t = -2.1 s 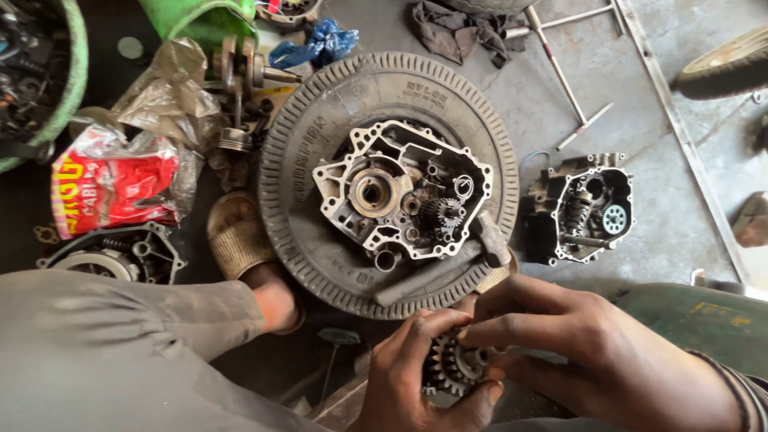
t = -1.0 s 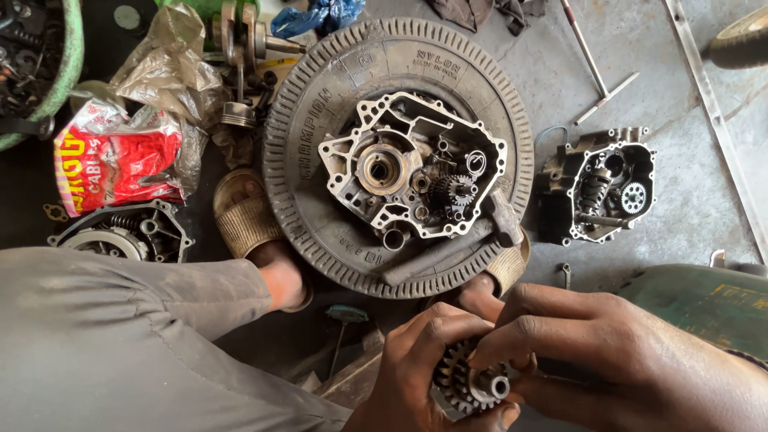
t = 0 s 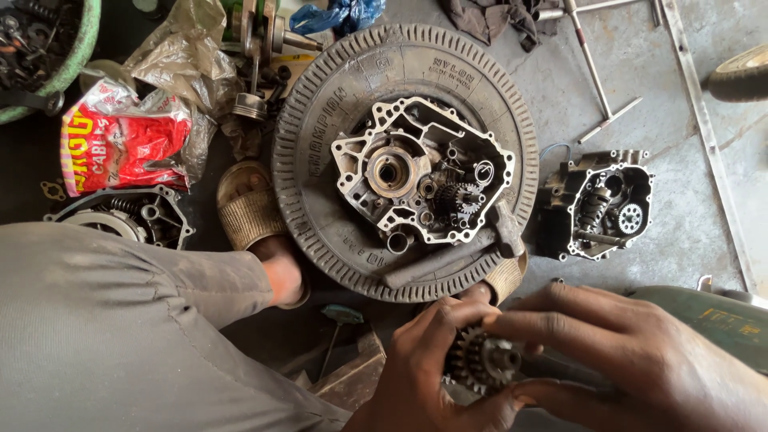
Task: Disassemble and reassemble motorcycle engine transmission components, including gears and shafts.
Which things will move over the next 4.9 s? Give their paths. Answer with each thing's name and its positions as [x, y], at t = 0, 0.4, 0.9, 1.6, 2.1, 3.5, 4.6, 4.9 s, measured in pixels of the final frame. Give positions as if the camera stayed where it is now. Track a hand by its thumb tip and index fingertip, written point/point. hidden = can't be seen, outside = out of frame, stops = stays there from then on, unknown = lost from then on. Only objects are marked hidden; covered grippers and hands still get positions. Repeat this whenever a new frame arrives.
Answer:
long splined gear shaft: [480, 360] [451, 332] [421, 320] [425, 309] [427, 299] [410, 296] [397, 294] [416, 319]
left hand: [528, 395]/[493, 311] [452, 310]/[471, 290] [381, 268]/[424, 271] [376, 272]/[405, 261] [378, 263]/[407, 252] [366, 257]/[401, 251] [361, 258]/[394, 253] [378, 271]/[415, 272]
right hand: [535, 400]/[495, 333] [535, 345]/[495, 283] [535, 318]/[495, 267] [513, 366]/[507, 358] [497, 376]/[482, 346] [495, 222]/[479, 206] [443, 180]/[438, 163] [487, 261]/[471, 248]

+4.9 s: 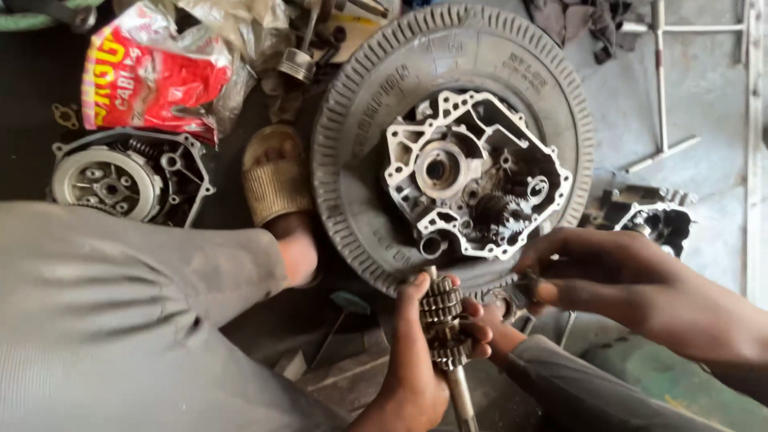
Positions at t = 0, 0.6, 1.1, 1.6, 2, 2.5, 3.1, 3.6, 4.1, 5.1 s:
long splined gear shaft: [446, 336] [457, 369] [458, 372] [466, 374] [463, 371] [451, 361] [445, 351] [453, 353] [455, 351] [456, 330]
metal shift fork: [518, 295] [521, 342] [477, 363] [475, 370] [475, 361] [461, 335] [454, 321] [467, 327] [466, 325] [471, 310]
left hand: [413, 277]/[451, 283] [426, 302]/[476, 312] [423, 305]/[474, 313] [432, 306]/[486, 315] [431, 305]/[481, 310] [409, 297]/[458, 299] [399, 294]/[446, 301] [418, 293]/[455, 299] [419, 293]/[453, 298] [430, 278]/[457, 284]
right hand: [542, 291]/[520, 270] [552, 373]/[540, 335] [531, 406]/[499, 365] [522, 420]/[489, 377] [511, 392]/[494, 360] [508, 358]/[483, 331] [539, 356]/[514, 291] [551, 355]/[538, 297] [598, 334]/[571, 288] [511, 220]/[502, 182]

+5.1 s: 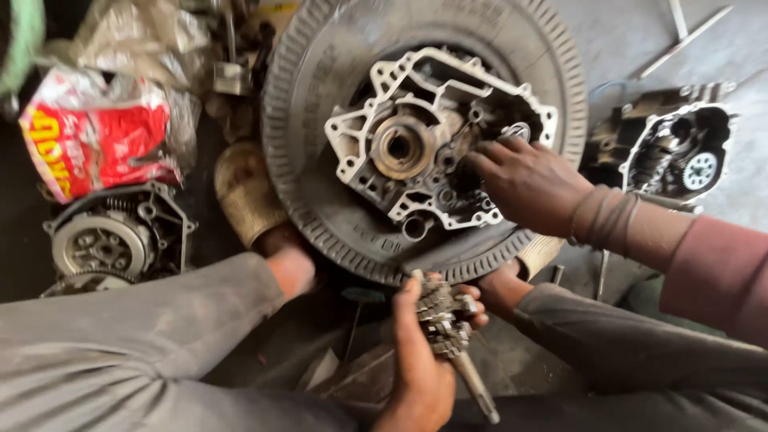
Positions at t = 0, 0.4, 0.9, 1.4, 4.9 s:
long splined gear shaft: [445, 330] [435, 311] [427, 306] [427, 312] hidden
short gear shaft: [476, 174] [472, 169] [469, 162] [465, 164] [604, 68]
metal shift fork: [457, 306] [447, 290] [441, 286] [440, 294] hidden
left hand: [407, 282]/[440, 279] [398, 269]/[425, 267] [392, 267]/[417, 263] [388, 273]/[419, 270] unknown
right hand: [489, 195]/[471, 157] [456, 193]/[472, 156] [468, 184]/[462, 146] [468, 185]/[477, 163] [595, 68]/[630, 52]

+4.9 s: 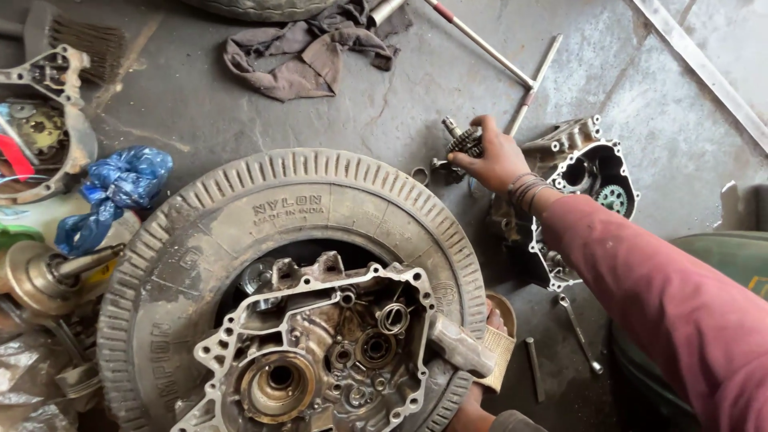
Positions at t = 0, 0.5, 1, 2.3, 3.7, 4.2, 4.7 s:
long splined gear shaft: hidden hidden hidden outside [407, 133] [400, 135] [370, 179]
short gear shaft: [463, 146] [469, 157] [464, 182] stops
right hand: [452, 158]/[477, 123] [461, 167]/[478, 126] [466, 221]/[457, 183] outside [401, 156]/[387, 92] [397, 157]/[375, 94] [435, 228]/[418, 181]

